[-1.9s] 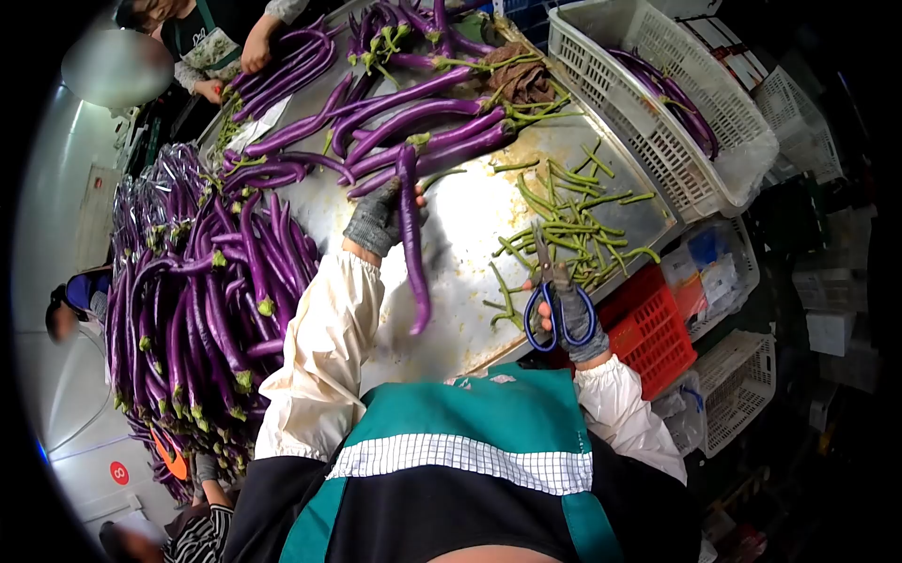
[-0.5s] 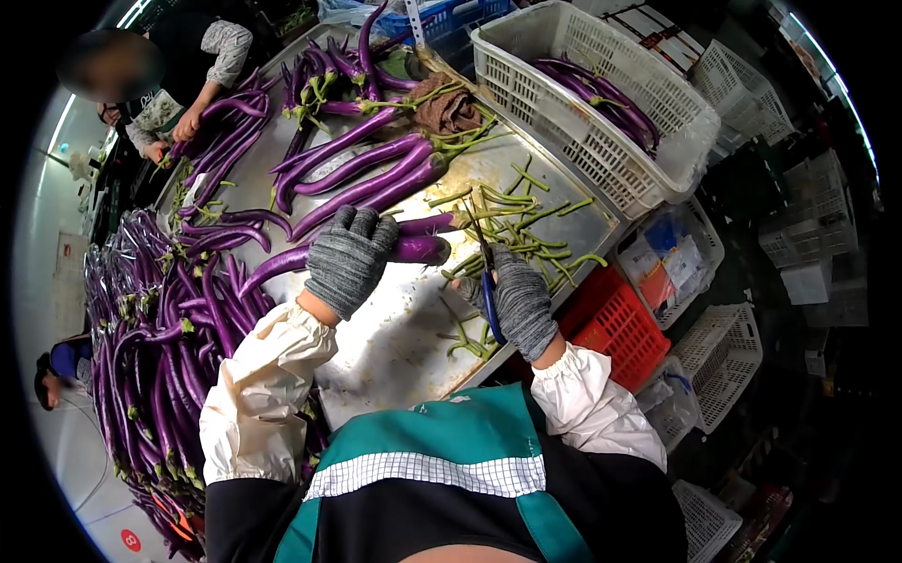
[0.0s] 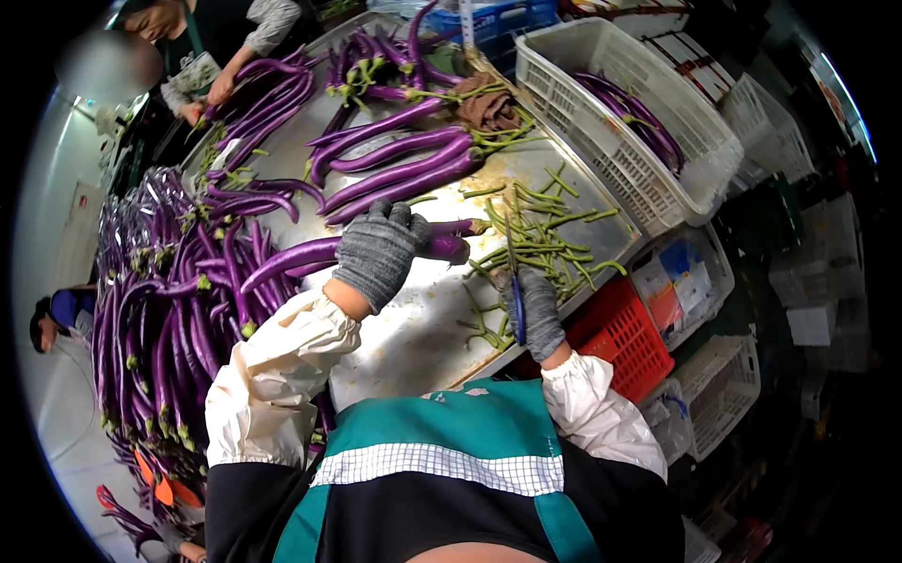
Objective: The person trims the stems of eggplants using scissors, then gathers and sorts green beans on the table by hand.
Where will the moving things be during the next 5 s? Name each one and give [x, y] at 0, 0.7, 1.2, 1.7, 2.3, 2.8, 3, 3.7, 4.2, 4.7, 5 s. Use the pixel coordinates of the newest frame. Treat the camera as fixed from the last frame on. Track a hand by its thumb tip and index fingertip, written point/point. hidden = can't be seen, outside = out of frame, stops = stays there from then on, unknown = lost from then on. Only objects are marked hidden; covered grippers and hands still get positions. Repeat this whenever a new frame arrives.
blue-handled scissors: [514, 286] [516, 321] [518, 323] [531, 322] [529, 319] [534, 315] [534, 312] [526, 272] [534, 284] [537, 289] [529, 290]
pair of long purple eggplants: [369, 245] [298, 218] [120, 306] [172, 306] [181, 292] stops
bunch of long purple eggplants: [404, 180] [404, 180] [404, 180] [404, 180] [404, 180] [404, 181] [404, 182] [383, 247] [374, 268] [384, 289] [388, 294]
left hand: [407, 237]/[413, 224] [257, 187]/[261, 183] [92, 329]/[98, 316] [168, 335]/[146, 333] [142, 341]/[149, 325] [418, 201]/[412, 155] [435, 193]/[429, 146] [412, 248]/[414, 204] [406, 287]/[407, 233] [414, 314]/[420, 266] [418, 320]/[423, 273]
right hand: [497, 276]/[507, 279] [517, 301]/[496, 314] [521, 299]/[500, 316] [528, 308]/[508, 315] [525, 309]/[509, 316] [531, 305]/[513, 313] [532, 305]/[513, 314] [504, 283]/[519, 263] [518, 304]/[521, 272] [519, 317]/[517, 273] [507, 299]/[509, 269]

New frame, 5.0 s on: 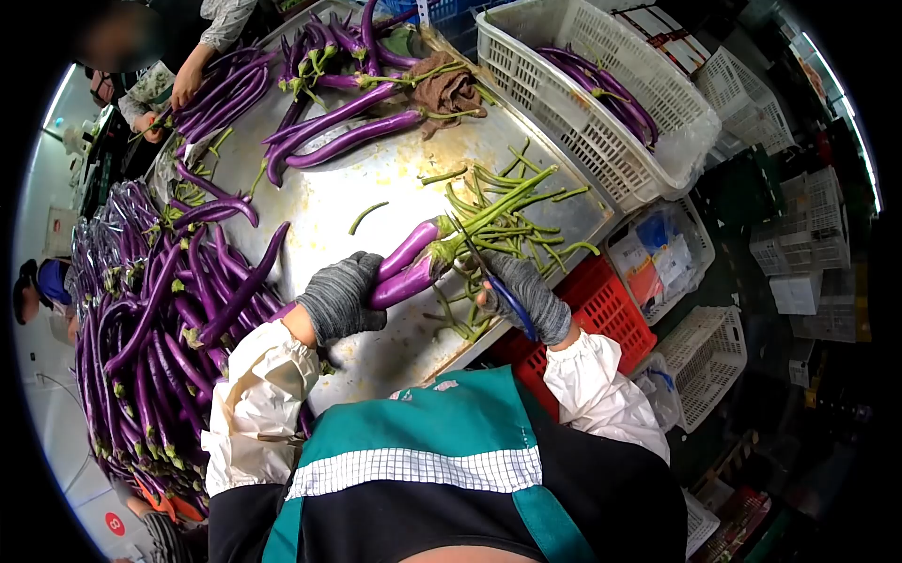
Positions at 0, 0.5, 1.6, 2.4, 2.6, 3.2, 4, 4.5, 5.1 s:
blue-handled scissors: [493, 281] [480, 285] [495, 274] [493, 255] [493, 260] [496, 269] [490, 295] [484, 303] [496, 310]
bunch of long purple eggplants: [352, 291] [349, 290] [333, 164] [342, 209] [350, 234] [382, 265] [223, 223] [148, 345] [176, 303]
left hand: [379, 320]/[382, 270] [374, 308]/[363, 265] [350, 183]/[356, 143] [368, 237]/[373, 183] [376, 269]/[389, 213] [406, 315]/[413, 254] [196, 222]/[195, 209] [147, 319]/[118, 350] [160, 324]/[188, 290]
right hand: [469, 293]/[471, 260] [462, 294]/[471, 288] [494, 264]/[477, 282] [467, 264]/[482, 245] [450, 273]/[483, 230] [464, 260]/[475, 240] [489, 270]/[465, 295] [484, 285]/[461, 300] [497, 293]/[475, 308]

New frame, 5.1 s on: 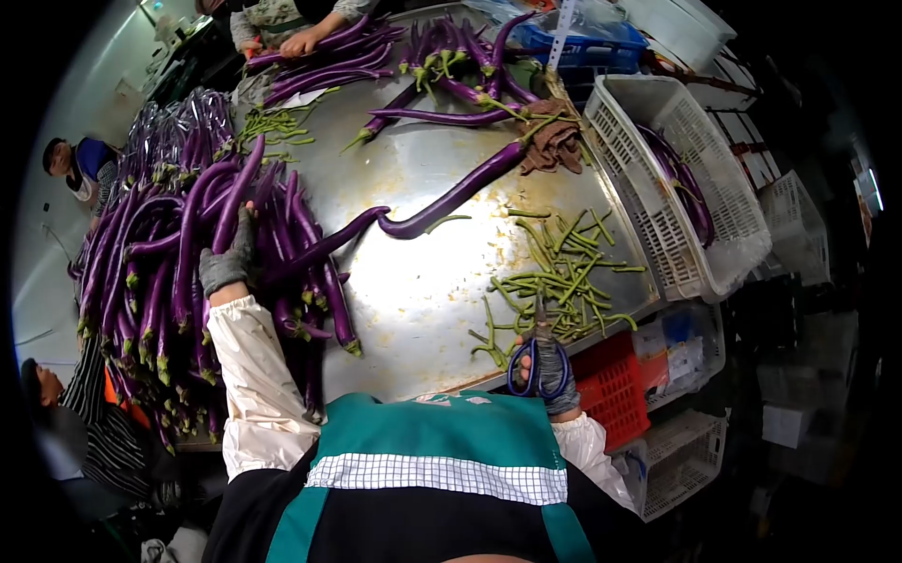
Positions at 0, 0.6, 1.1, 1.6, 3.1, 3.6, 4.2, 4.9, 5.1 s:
blue-handled scissors: [538, 349] [537, 345] [538, 345] [539, 345] [540, 343] [556, 326] [529, 341] [507, 333] [502, 335]
bunch of long purple eggplants: [225, 225] [249, 221] [269, 226] [302, 241] hidden hidden hidden hidden hidden
pair of long purple eggplants: [454, 190] [454, 190] [454, 190] [454, 190] [478, 164] [440, 234] [415, 288] [407, 291] [403, 285]
left hand: [205, 237]/[248, 218] [216, 232]/[234, 220] [299, 216]/[277, 207] [371, 208]/[347, 187] [518, 176]/[523, 154] [488, 244]/[495, 228] [456, 295]/[461, 281] [444, 294]/[449, 283] [439, 295]/[443, 278]
right hand: [545, 335]/[520, 341] [538, 330]/[518, 338] [539, 331]/[518, 336] [540, 330]/[519, 337] [539, 335]/[524, 334] [520, 329]/[552, 301] [491, 344]/[524, 311] [493, 321]/[496, 331] [503, 317]/[482, 337]

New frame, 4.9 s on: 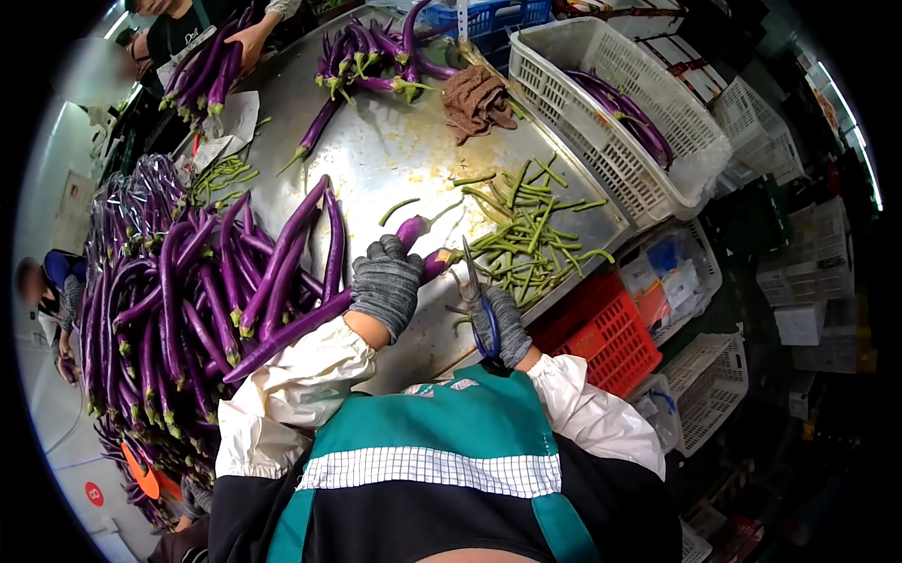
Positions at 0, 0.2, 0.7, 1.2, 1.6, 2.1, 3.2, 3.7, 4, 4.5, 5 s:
blue-handled scissors: [478, 297] [474, 300] [472, 279] [469, 284] [496, 298] [502, 314] [506, 311] [501, 316] [497, 316] [513, 315] [408, 337]
pair of long purple eggplants: [374, 284] [366, 278] [368, 291] [368, 291] [241, 218] [105, 307] [160, 292] [196, 263] [221, 277] stops
long purple eggplant: [335, 246] [335, 246] [335, 246] [335, 246] [335, 246] [335, 246] [335, 246] [335, 246] [335, 246] [335, 246] [304, 275]
left hand: [405, 276]/[407, 264] [399, 277]/[398, 260] [402, 305]/[402, 276] [406, 306]/[405, 276] [256, 200]/[245, 171] [86, 348]/[97, 327] [138, 319]/[145, 338] [191, 262]/[154, 245] [199, 266]/[174, 264] [395, 276]/[375, 238] [329, 290]/[323, 272]
right hand: [460, 288]/[468, 299] [468, 282]/[456, 308] [476, 274]/[457, 293] [473, 268]/[455, 292] [494, 286]/[472, 299] [507, 289]/[479, 308] [497, 287]/[473, 308] [492, 295]/[469, 314] [496, 304]/[474, 313] [496, 316]/[495, 310] [410, 342]/[416, 332]

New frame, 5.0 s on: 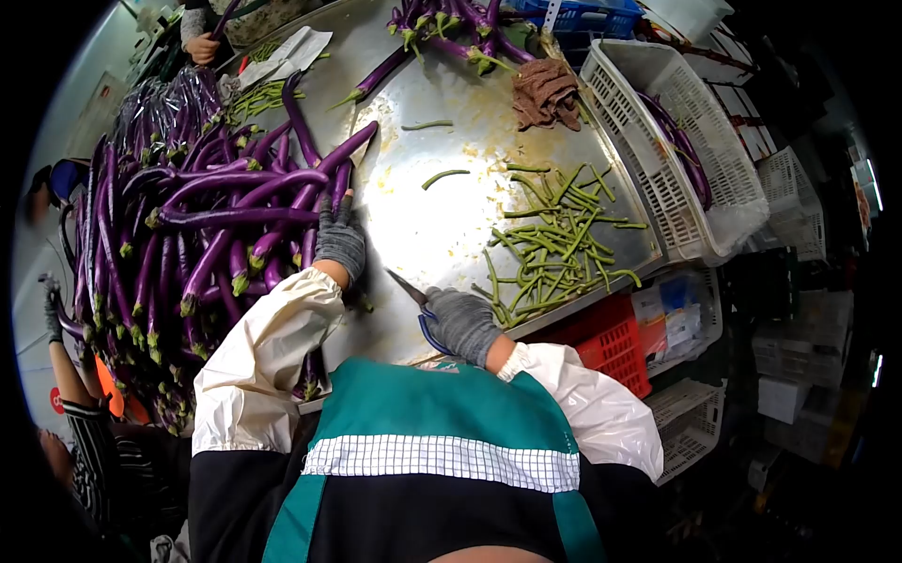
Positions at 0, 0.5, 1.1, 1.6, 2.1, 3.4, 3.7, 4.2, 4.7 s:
blue-handled scissors: [427, 308] [404, 347] [434, 337] stops
pile of green stems: [557, 242] [557, 242] [557, 242] [559, 216] [538, 224] [523, 221] [507, 192] [505, 101] [682, 312]
left hand: [354, 241]/[352, 220] [358, 242]/[363, 222] [450, 176]/[445, 115] [505, 212]/[487, 172] [553, 265]/[547, 190] [541, 218]/[544, 190] [535, 183]/[537, 152] [532, 126]/[547, 97] [715, 415]/[747, 400]
right hand: [429, 314]/[436, 305] [422, 347]/[410, 338] [506, 321]/[530, 274] [521, 269]/[529, 215] [569, 198]/[588, 171] [546, 183]/[548, 187] [538, 142]/[540, 146] [634, 146]/[622, 151] [753, 420]/[745, 416]

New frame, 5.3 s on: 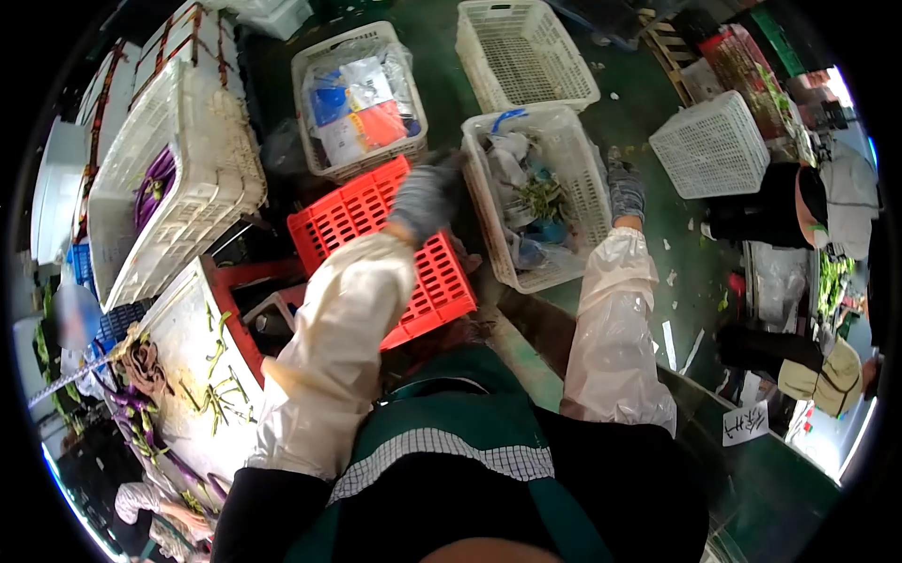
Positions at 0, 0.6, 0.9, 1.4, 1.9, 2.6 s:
handful of green stems: [218, 383] [218, 383] [227, 391] [224, 380] [227, 375] [195, 366]
left hand: [446, 188]/[463, 158] [175, 418]/[165, 420] [202, 399]/[185, 394] [263, 403]/[210, 393] [250, 395]/[213, 385] [214, 368]/[198, 361]
right hand: [605, 148]/[613, 157] [289, 339]/[270, 304] [237, 371]/[193, 335] [225, 384]/[209, 359] [239, 376]/[222, 364] [200, 374]/[193, 360]

